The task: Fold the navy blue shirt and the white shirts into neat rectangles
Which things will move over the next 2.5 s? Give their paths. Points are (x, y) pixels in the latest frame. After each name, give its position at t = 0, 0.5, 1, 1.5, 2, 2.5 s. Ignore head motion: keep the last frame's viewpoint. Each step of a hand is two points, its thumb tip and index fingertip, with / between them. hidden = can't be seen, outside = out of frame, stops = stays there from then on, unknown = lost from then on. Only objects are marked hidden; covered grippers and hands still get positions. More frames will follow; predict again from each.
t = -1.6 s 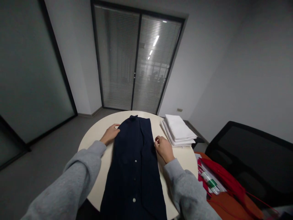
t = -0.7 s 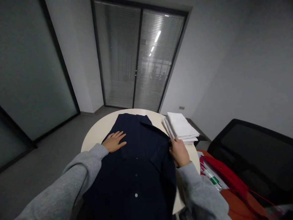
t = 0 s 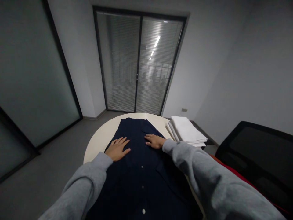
right hand: (145, 144)/(144, 137) (150, 127)/(154, 123) (148, 135)/(150, 128) unknown

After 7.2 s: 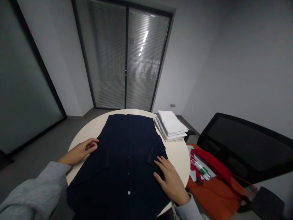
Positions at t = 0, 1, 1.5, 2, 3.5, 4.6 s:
left hand: (98, 147)/(100, 143) (93, 173)/(100, 159) (92, 153)/(94, 149) (92, 149)/(92, 147) (85, 155)/(85, 145) (158, 163)/(155, 159)
right hand: (155, 173)/(154, 161) (154, 172)/(153, 161) (154, 171)/(153, 161) (155, 172)/(154, 161) (174, 170)/(168, 161) (176, 185)/(170, 180)

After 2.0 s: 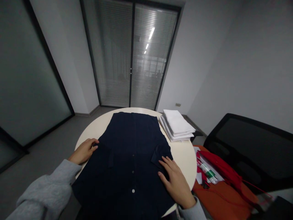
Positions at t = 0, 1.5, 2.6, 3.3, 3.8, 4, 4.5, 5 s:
navy blue shirt: (132, 159) (132, 161) (134, 162) (133, 159) (132, 159) (132, 159) (130, 154) (131, 154)
left hand: (98, 146)/(98, 144) (92, 151)/(92, 141) (164, 163)/(160, 159) (174, 145)/(171, 145) (175, 146)/(174, 145) stops
right hand: (160, 172)/(159, 161) (180, 172)/(174, 162) (182, 187)/(175, 181) (188, 190)/(183, 185) (191, 191)/(189, 192) (192, 193)/(186, 184) (173, 193)/(169, 171) (175, 189)/(172, 173)

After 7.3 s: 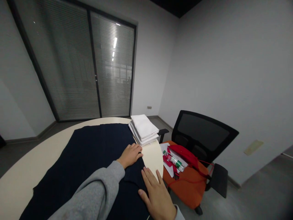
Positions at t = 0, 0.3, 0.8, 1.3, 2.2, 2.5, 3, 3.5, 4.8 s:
navy blue shirt: (89, 177) (93, 180) (97, 184) (98, 189) (96, 189) (96, 189) (94, 189) (89, 179) (95, 168)
left hand: (143, 154)/(142, 152) (134, 165)/(139, 155) (31, 193)/(43, 179) (48, 206)/(48, 187) outside outside/(87, 210) (84, 163)/(86, 154) (140, 150)/(134, 152) (120, 118)/(121, 118)
right hand: (139, 191)/(140, 171) (137, 191)/(140, 171) (125, 175)/(128, 159) (127, 174)/(130, 158) outside (140, 199)/(141, 183) (145, 181)/(146, 175) (145, 178)/(146, 173) unknown

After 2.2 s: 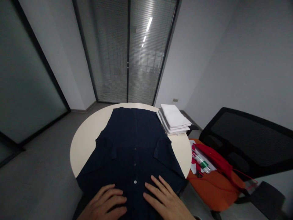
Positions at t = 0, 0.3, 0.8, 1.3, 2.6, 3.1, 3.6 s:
navy blue shirt: (134, 155) (133, 156) (129, 157) (124, 149) (126, 143) (126, 149) (125, 152)
left hand: (117, 213)/(127, 211) (125, 183)/(133, 166) (123, 135)/(123, 128) (170, 138)/(163, 138) (151, 105)/(151, 105) (145, 108)/(143, 106) (139, 109)/(139, 106)
right hand: (152, 213)/(142, 197) (173, 176)/(173, 165) (176, 165)/(176, 161) (175, 163)/(175, 159) unknown

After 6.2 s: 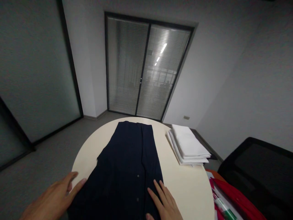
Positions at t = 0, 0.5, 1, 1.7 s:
navy blue shirt: (127, 171) (127, 171) (127, 171) (123, 181)
right hand: (147, 213)/(147, 188) (146, 215)/(145, 193) stops

